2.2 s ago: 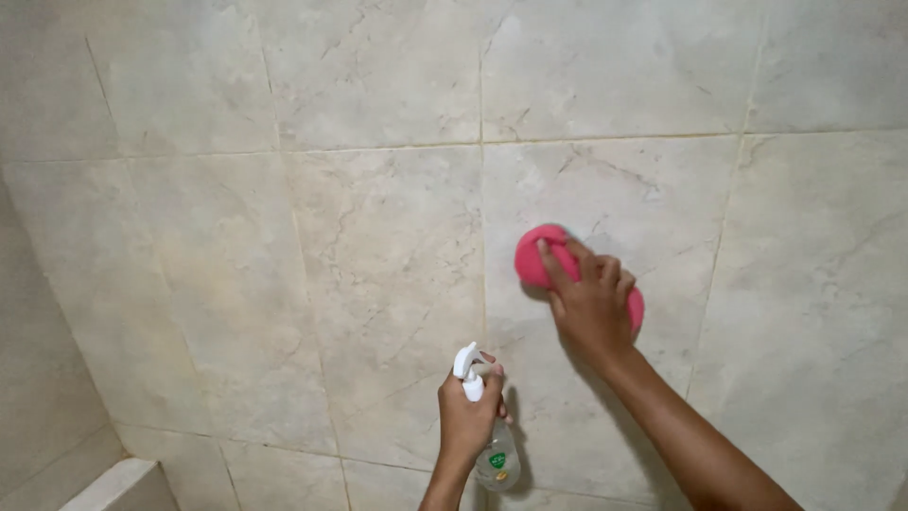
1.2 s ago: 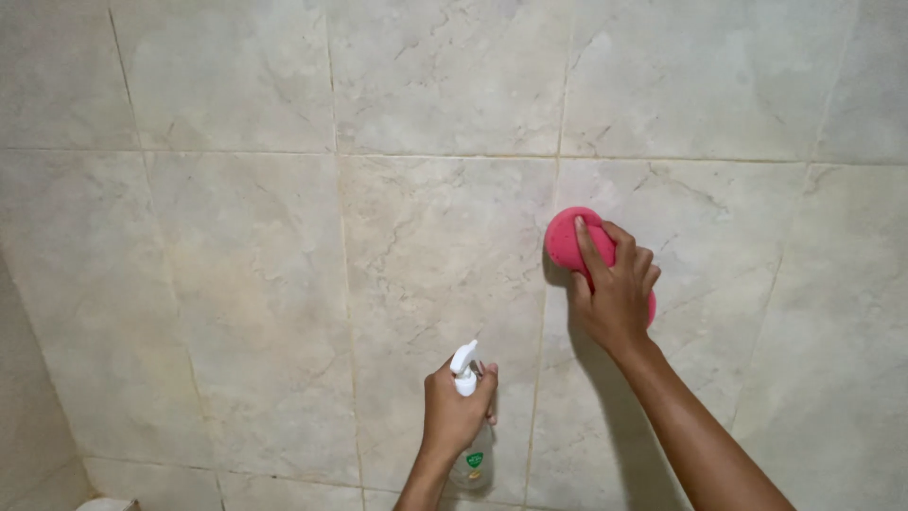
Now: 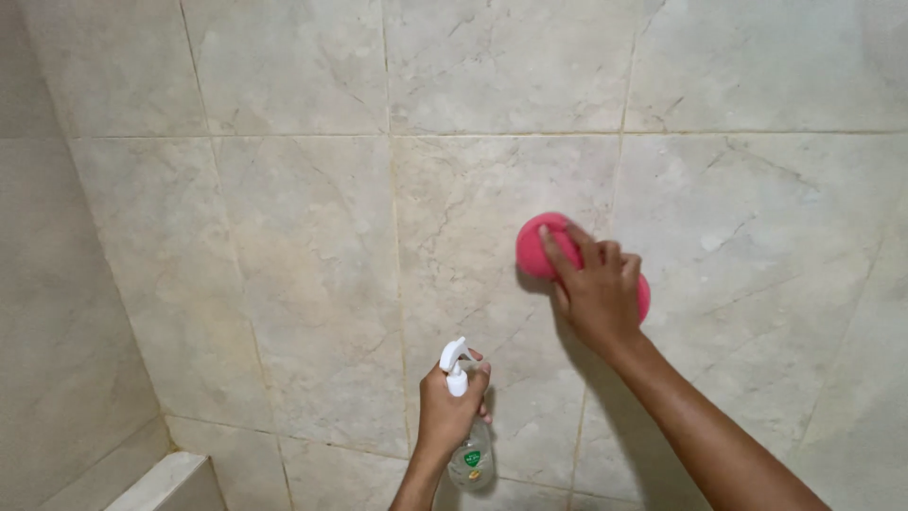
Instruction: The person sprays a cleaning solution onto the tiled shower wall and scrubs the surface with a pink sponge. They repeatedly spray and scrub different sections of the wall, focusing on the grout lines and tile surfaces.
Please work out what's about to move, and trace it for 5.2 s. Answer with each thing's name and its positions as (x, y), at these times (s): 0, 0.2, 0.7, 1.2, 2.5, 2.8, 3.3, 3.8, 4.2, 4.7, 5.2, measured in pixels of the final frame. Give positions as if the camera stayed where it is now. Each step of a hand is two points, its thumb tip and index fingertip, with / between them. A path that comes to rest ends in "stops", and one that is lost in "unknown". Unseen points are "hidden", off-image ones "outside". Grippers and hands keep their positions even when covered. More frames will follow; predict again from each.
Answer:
pink sponge: (580, 267) (539, 336) (608, 321) (569, 347) (542, 471) (562, 388) (529, 382) (503, 474) (528, 327) (493, 407) (537, 360)
clear spray bottle with white trigger: (465, 420) (453, 426) (485, 467) (498, 481) outside outside outside outside (422, 504) (410, 493) (425, 490)
left hand: (487, 367)/(483, 365) (473, 374)/(469, 369) (509, 414)/(505, 403) (527, 430)/(517, 437) (483, 487)/(482, 465) (493, 486)/(495, 476) (484, 492)/(479, 483) (449, 487)/(448, 479) (453, 458)/(446, 471) (440, 456)/(437, 448) (454, 451)/(453, 441)
right hand: (554, 284)/(547, 229) (517, 352)/(495, 315) (582, 339)/(565, 297) (550, 368)/(531, 325) (527, 483)/(499, 455) (545, 399)/(527, 361) (511, 394)/(490, 358) (490, 476)/(470, 449) (512, 339)/(501, 295) (476, 424)/(461, 391) (525, 366)/(503, 338)

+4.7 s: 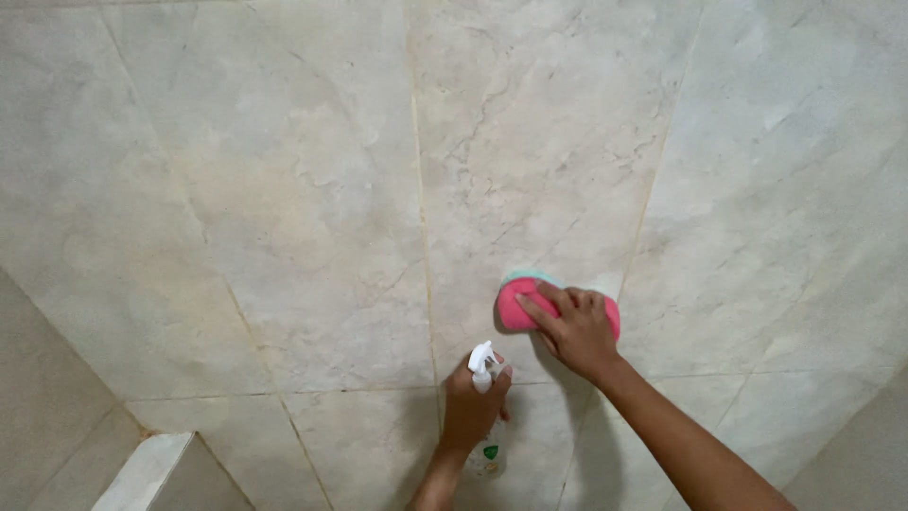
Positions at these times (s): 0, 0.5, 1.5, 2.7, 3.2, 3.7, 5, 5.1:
pink sponge: (556, 308) (619, 250) (692, 197) (762, 119) (640, 236) (718, 132) (568, 287) (560, 284)
clear spray bottle with white trigger: (487, 416) (510, 412) (606, 353) (594, 307) (579, 320) (593, 310) (479, 345) (466, 352)
left hand: (509, 372)/(501, 363) (532, 366)/(525, 355) (634, 295)/(621, 292) (615, 237)/(599, 244) (593, 256)/(583, 240) (612, 246)/(600, 234) (497, 281)/(482, 289) (485, 288)/(469, 290)
right hand: (535, 328)/(518, 298) (596, 259)/(576, 231) (657, 225)/(654, 165) (721, 145)/(750, 62) (613, 260)/(591, 224) (682, 154)/(698, 79) (545, 307)/(522, 275) (539, 299)/(517, 261)

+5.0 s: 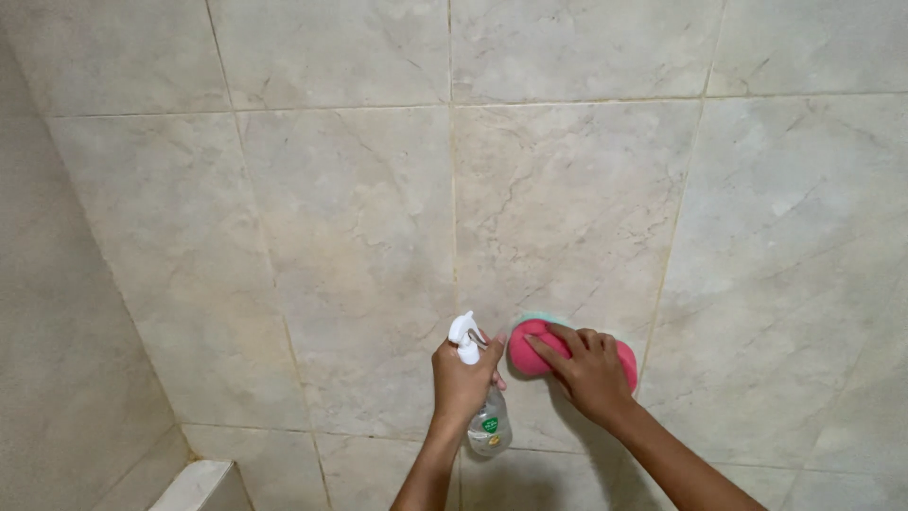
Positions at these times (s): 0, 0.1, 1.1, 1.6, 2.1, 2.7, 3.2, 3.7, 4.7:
pink sponge: (570, 355) (563, 351) (483, 365) (508, 276) (491, 387) (514, 296) (497, 418) (493, 288) (595, 341)
clear spray bottle with white trigger: (481, 390) (469, 394) (398, 422) (417, 455) (415, 466) (428, 473) (418, 482) (413, 478) (464, 475)
left hand: (503, 337)/(491, 343) (490, 341)/(478, 341) (421, 372)/(414, 364) (443, 401)/(434, 410) (436, 420)/(432, 411) (454, 426)/(448, 432) (439, 437)/(439, 430) (437, 428)/(429, 442) (496, 422)/(492, 435)
right hand: (550, 372)/(529, 338) (545, 363)/(525, 325) (472, 377)/(443, 351) (494, 286)/(493, 230) (489, 404)/(457, 373) (506, 315)/(496, 266) (499, 430)/(464, 405) (489, 308)/(473, 263) (589, 358)/(569, 322)

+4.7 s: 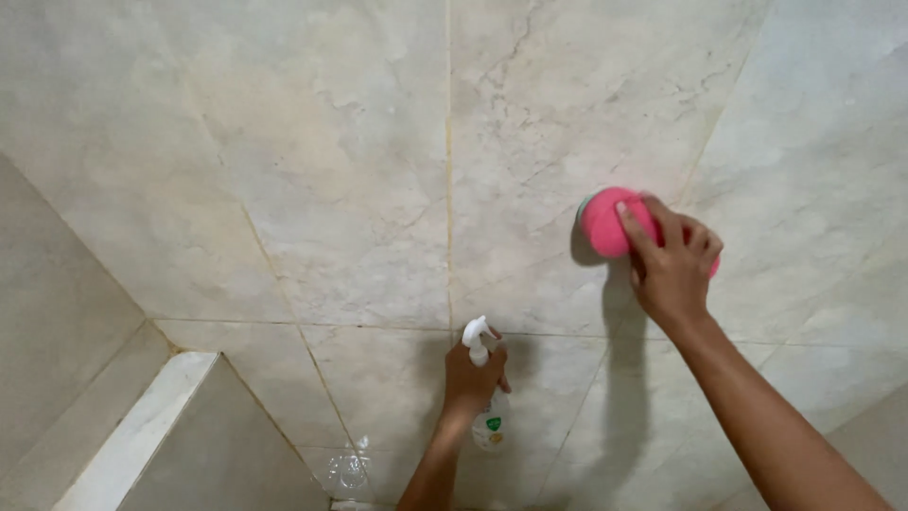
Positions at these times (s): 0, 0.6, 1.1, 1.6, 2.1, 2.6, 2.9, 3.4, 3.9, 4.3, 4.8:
pink sponge: (647, 234) (600, 320) (671, 282) (711, 267) (635, 375) (667, 262) (636, 252) (557, 367) (586, 269) (564, 219) (526, 361)
clear spray bottle with white trigger: (485, 390) (536, 416) (566, 433) (598, 462) (610, 477) (563, 462) (533, 453) (497, 450) (482, 444) (461, 449) (456, 457)
left hand: (519, 332)/(514, 345) (544, 368)/(541, 369) (580, 385)/(575, 377) (620, 408)/(606, 402) (622, 424)/(613, 410) (576, 408)/(568, 399) (550, 396)/(543, 416) (515, 405)/(508, 398) (505, 397)/(503, 388) (488, 396)/(479, 411) (480, 408)/(474, 403)
right hand: (634, 254)/(616, 212) (595, 327)/(566, 304) (651, 299)/(637, 270) (688, 288)/(688, 244) (629, 387)/(601, 371) (655, 281)/(646, 236) (622, 274)/(618, 221) (544, 389)/(528, 365) (573, 287)/(546, 250) (546, 243)/(534, 188) (525, 378)/(489, 354)

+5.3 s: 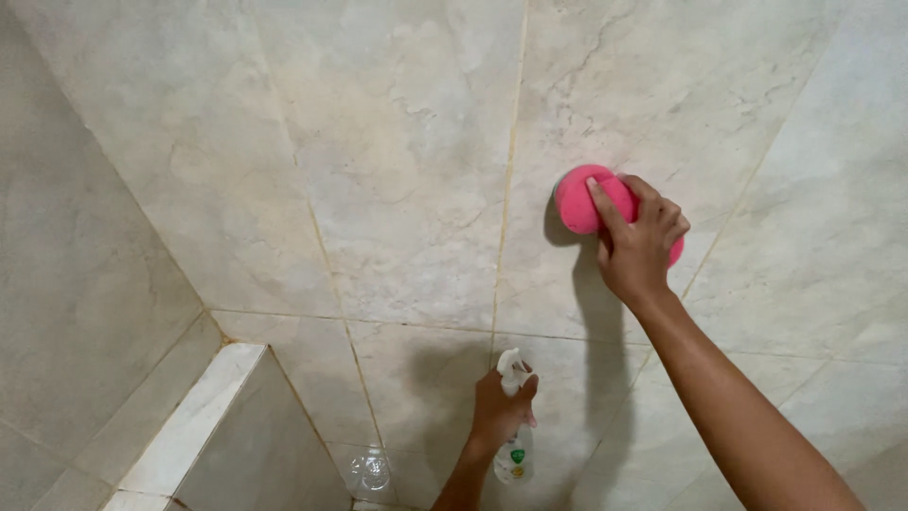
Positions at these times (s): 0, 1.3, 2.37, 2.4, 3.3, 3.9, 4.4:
pink sponge: (614, 216) (715, 230) (793, 326) (806, 318) (858, 353) outside outside
clear spray bottle with white trigger: (512, 422) (572, 424) (698, 446) (704, 448) (804, 439) (834, 441) (901, 418)
left hand: (535, 379)/(529, 376) (600, 390)/(595, 381) (709, 403)/(703, 388) (715, 407)/(709, 389) (816, 394)/(812, 392) (862, 404)/(851, 385) outside
right hand: (602, 230)/(586, 188) (694, 248)/(683, 207) (778, 332)/(761, 307) (789, 324)/(774, 299) (847, 363)/(828, 336) outside outside

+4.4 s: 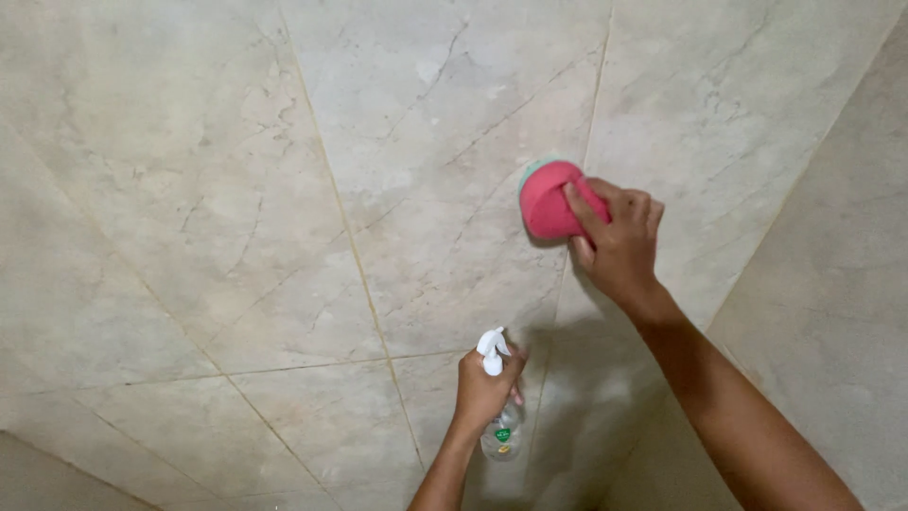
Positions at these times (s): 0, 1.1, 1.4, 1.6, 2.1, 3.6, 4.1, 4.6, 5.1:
pink sponge: (579, 204) (666, 212) (632, 294) (610, 362) (624, 299) (631, 463) (628, 472) (705, 434) (692, 363)
clear spray bottle with white trigger: (498, 400) (567, 401) (557, 407) (551, 418) (530, 439) (548, 485) (539, 494) (594, 479) (603, 471)
left hand: (523, 354)/(518, 361) (596, 359)/(586, 369) (581, 369)/(575, 360) (572, 380)/(569, 374) (550, 400)/(544, 388) (586, 452)/(580, 439) (580, 461)/(574, 438) (623, 434)/(613, 430) (619, 421)/(610, 420)
right hand: (575, 234)/(567, 188) (657, 233)/(653, 189) (626, 306)/(612, 276) (599, 368)/(586, 351) (618, 305)/(596, 276) (624, 484)/(636, 441) (615, 492)/(625, 446) (694, 457)/(710, 416) (682, 378)/(712, 343)

